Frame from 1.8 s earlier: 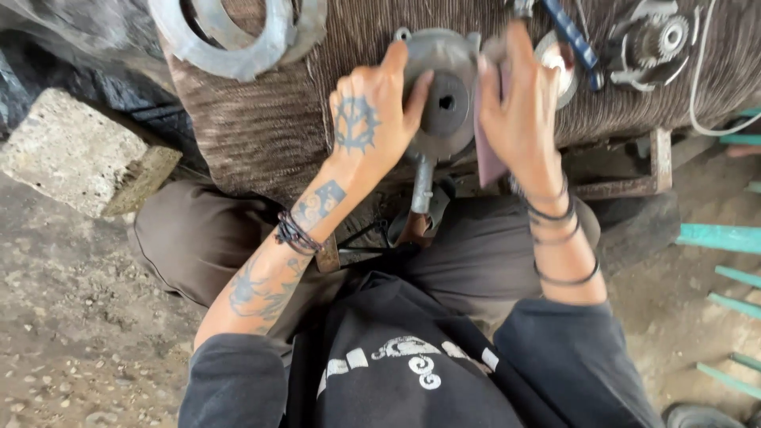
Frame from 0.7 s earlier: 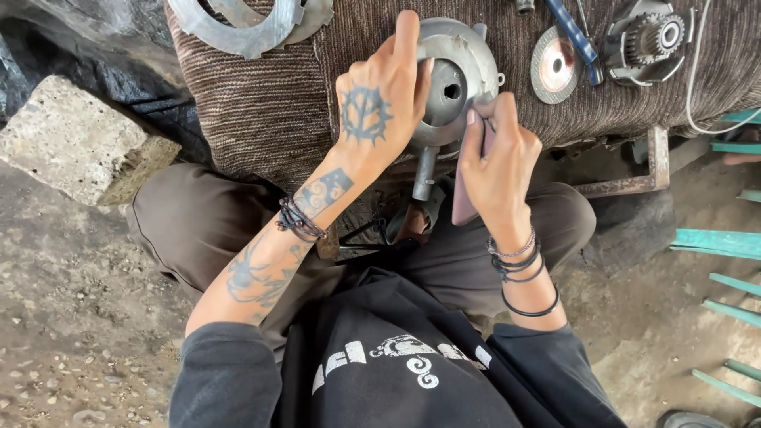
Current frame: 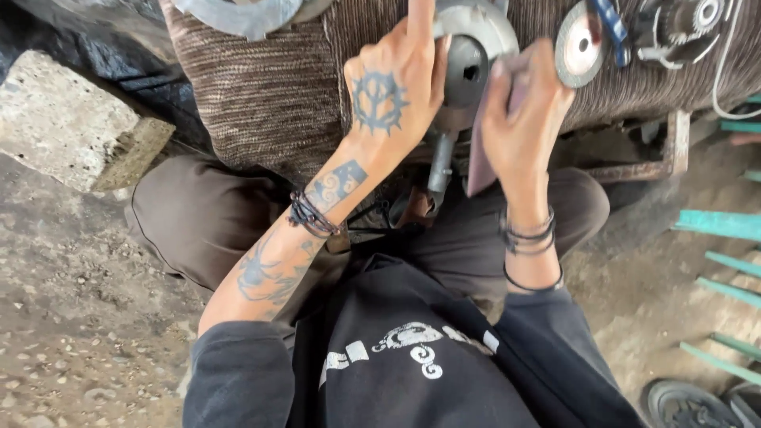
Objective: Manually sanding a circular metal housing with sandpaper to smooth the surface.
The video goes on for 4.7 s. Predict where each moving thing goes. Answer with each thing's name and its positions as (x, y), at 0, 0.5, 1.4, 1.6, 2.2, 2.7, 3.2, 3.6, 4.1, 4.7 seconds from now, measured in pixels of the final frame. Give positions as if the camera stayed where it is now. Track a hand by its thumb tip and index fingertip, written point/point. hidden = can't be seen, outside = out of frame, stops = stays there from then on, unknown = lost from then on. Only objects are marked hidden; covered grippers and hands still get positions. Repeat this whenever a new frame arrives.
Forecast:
folded maroon sandpaper: (484, 143) (488, 159) (480, 191) (494, 168) (495, 158) (499, 163) (521, 151) (515, 148) (522, 152) (512, 160)
left hand: (447, 28)/outside (447, 26)/outside (451, 29)/(430, 8) (448, 30)/(428, 2) (453, 33)/outside (451, 36)/outside (447, 31)/outside (454, 32)/outside (458, 32)/(436, 13) (468, 31)/(437, 35)
right hand: (500, 67)/(508, 88) (496, 94)/(501, 111) (477, 124)/(483, 136) (493, 103)/(500, 120) (497, 96)/(502, 109) (501, 94)/(504, 103) (528, 71)/(539, 61) (516, 75)/(525, 82) (498, 105)/(508, 117) (486, 122)/(500, 132)

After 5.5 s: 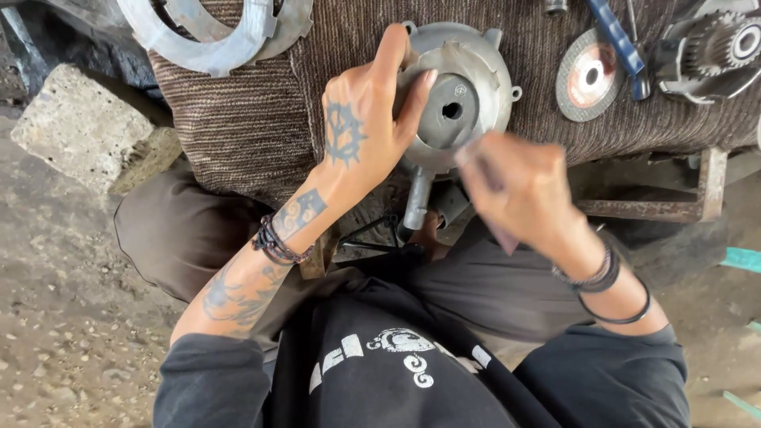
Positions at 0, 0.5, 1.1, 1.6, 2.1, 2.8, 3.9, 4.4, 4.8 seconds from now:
tabbed steel clutch ring: (441, 107) (444, 108) (447, 107) (447, 103) (447, 113) (461, 137) stops
folded maroon sandpaper: (491, 193) (497, 194) (507, 183) (519, 172) (558, 169) (552, 205) (559, 275) (536, 288) (552, 191)
right hand: (471, 144)/(480, 157) (471, 142)/(478, 153) (473, 139)/(484, 155) (497, 130)/(511, 149) (554, 102)/(565, 116) (523, 155)/(527, 132) (535, 212)/(533, 199) (501, 233)/(502, 221) (552, 178)/(565, 151)

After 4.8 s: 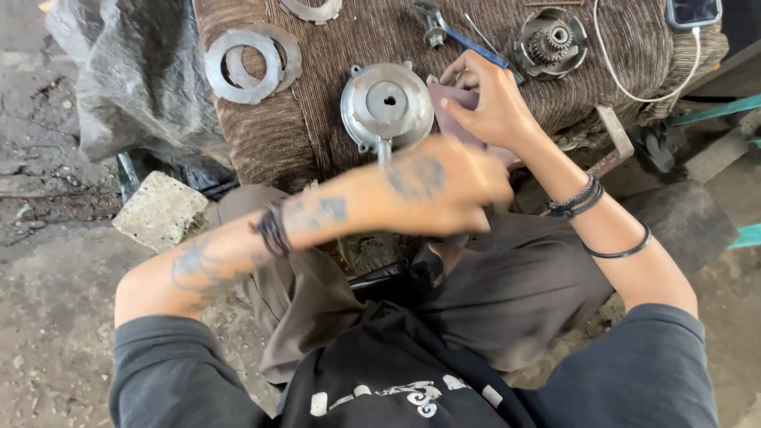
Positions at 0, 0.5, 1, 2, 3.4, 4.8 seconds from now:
folded maroon sandpaper: (454, 113) (445, 92) (425, 115) (434, 132) (425, 155) (429, 118)
left hand: (484, 224)/(488, 208) (384, 109)/(351, 85) (383, 77)/(354, 59) (387, 64)/(362, 76) (384, 61)/(366, 70) (376, 93)/(349, 79)
right hand: (450, 104)/(447, 84) (433, 73)/(430, 52) (414, 86)/(404, 76) (413, 102)/(415, 102) (401, 110)/(398, 107) (408, 90)/(411, 91)

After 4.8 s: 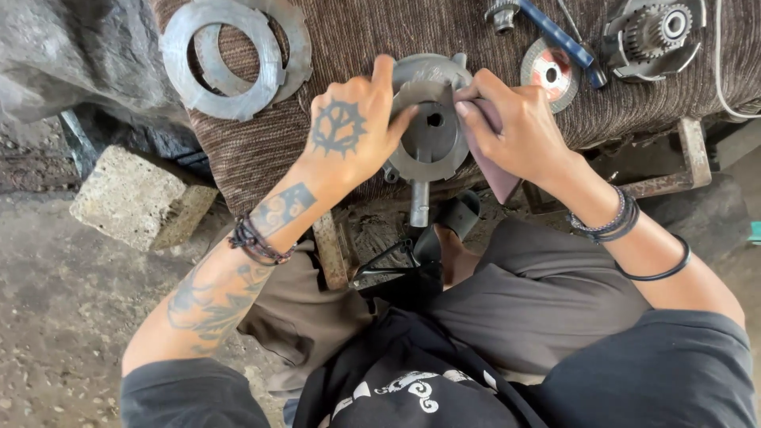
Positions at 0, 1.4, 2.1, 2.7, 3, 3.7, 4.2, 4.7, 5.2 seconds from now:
tabbed steel clutch ring: (426, 131) (431, 135) (432, 135) (432, 132) (433, 128) (406, 139) (413, 137) stops
folded maroon sandpaper: (489, 152) (492, 157) (480, 132) (508, 208) (538, 174) (469, 189) (467, 166) stops
left hand: (417, 104)/(382, 82) (430, 96)/(410, 86) (425, 96)/(408, 87) (437, 98)/(416, 85) (435, 118)/(409, 63) (434, 104)/(383, 88) (443, 102)/(393, 87) stops
right hand: (465, 108)/(468, 109) (467, 100)/(472, 110) (457, 75)/(466, 84) (489, 152)/(490, 156) (533, 111)/(535, 110) (448, 138)/(457, 138) (446, 111)/(456, 122) (452, 106)/(463, 117) (449, 108)/(456, 117)

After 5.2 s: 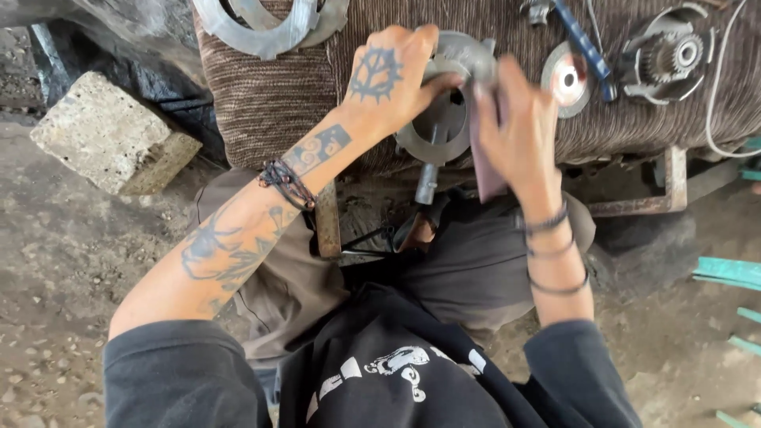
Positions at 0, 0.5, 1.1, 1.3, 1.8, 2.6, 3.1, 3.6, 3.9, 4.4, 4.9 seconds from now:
tabbed steel clutch ring: (436, 112) (439, 111) (440, 113) (441, 114) (443, 105) (443, 104) (427, 2) (421, 24) (412, 34) (348, 46) (346, 38)
folded maroon sandpaper: (485, 149) (477, 168) (460, 184) (475, 174) (452, 229) (592, 104) (597, 86) (602, 70) stops
blue-handled wire brush: (586, 45) (586, 45) (586, 45) (586, 45) (586, 45) (586, 45) (586, 45) outside (568, 38) (537, 114) (534, 141)
left hand: (469, 76)/(424, 53) (472, 81)/(418, 62) (474, 83)/(420, 61) (475, 86)/(420, 66) (471, 66)/(419, 55) (419, 87)/(406, 85) outside outside/(344, 3) (345, 7)/(331, 6) (261, 18)/(262, 16) (264, 9)/(266, 15)
right hand: (481, 84)/(485, 95) (479, 99)/(486, 110) (473, 115)/(475, 124) (480, 117)/(480, 126) (452, 187)/(456, 194) (671, 48)/(653, 66) (541, 16)/(562, 14) (571, 9)/outside unknown

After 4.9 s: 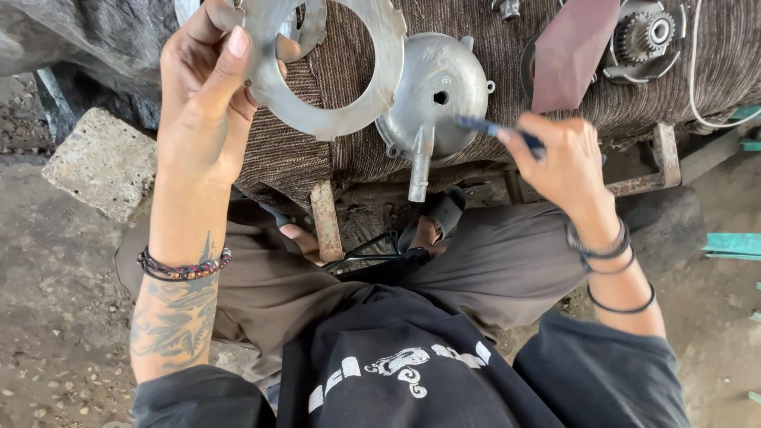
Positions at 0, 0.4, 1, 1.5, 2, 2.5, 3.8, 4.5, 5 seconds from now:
tabbed steel clutch ring: (323, 56) (312, 56) (144, 115) (124, 123) (118, 107) (142, 109) (231, 112) (251, 104) (248, 105)
round aluminium housing with spout: (434, 96) (434, 96) (470, 97) (507, 82) (532, 80) (509, 76) (430, 88) stops
blue-handled wire brush: (514, 134) (510, 118) (454, 189) (463, 176) (533, 197) (595, 232) (497, 177) (498, 153) (485, 131)
left hand: (246, 37)/(250, 42) (237, 44)/(235, 50) (55, 132)/(62, 123) (26, 141)/(38, 134) (32, 147)/(42, 101) (60, 122)/(66, 91) (158, 105)/(152, 104) (174, 87)/(177, 96) (175, 95)/(170, 95)
right hand: (501, 127)/(527, 145) (493, 116)/(497, 135) (449, 172)/(438, 168) (484, 166)/(496, 162) (529, 167)/(542, 135) (542, 186)/(536, 160) (468, 172)/(468, 157) (471, 142)/(466, 140) (465, 128)/(457, 121)

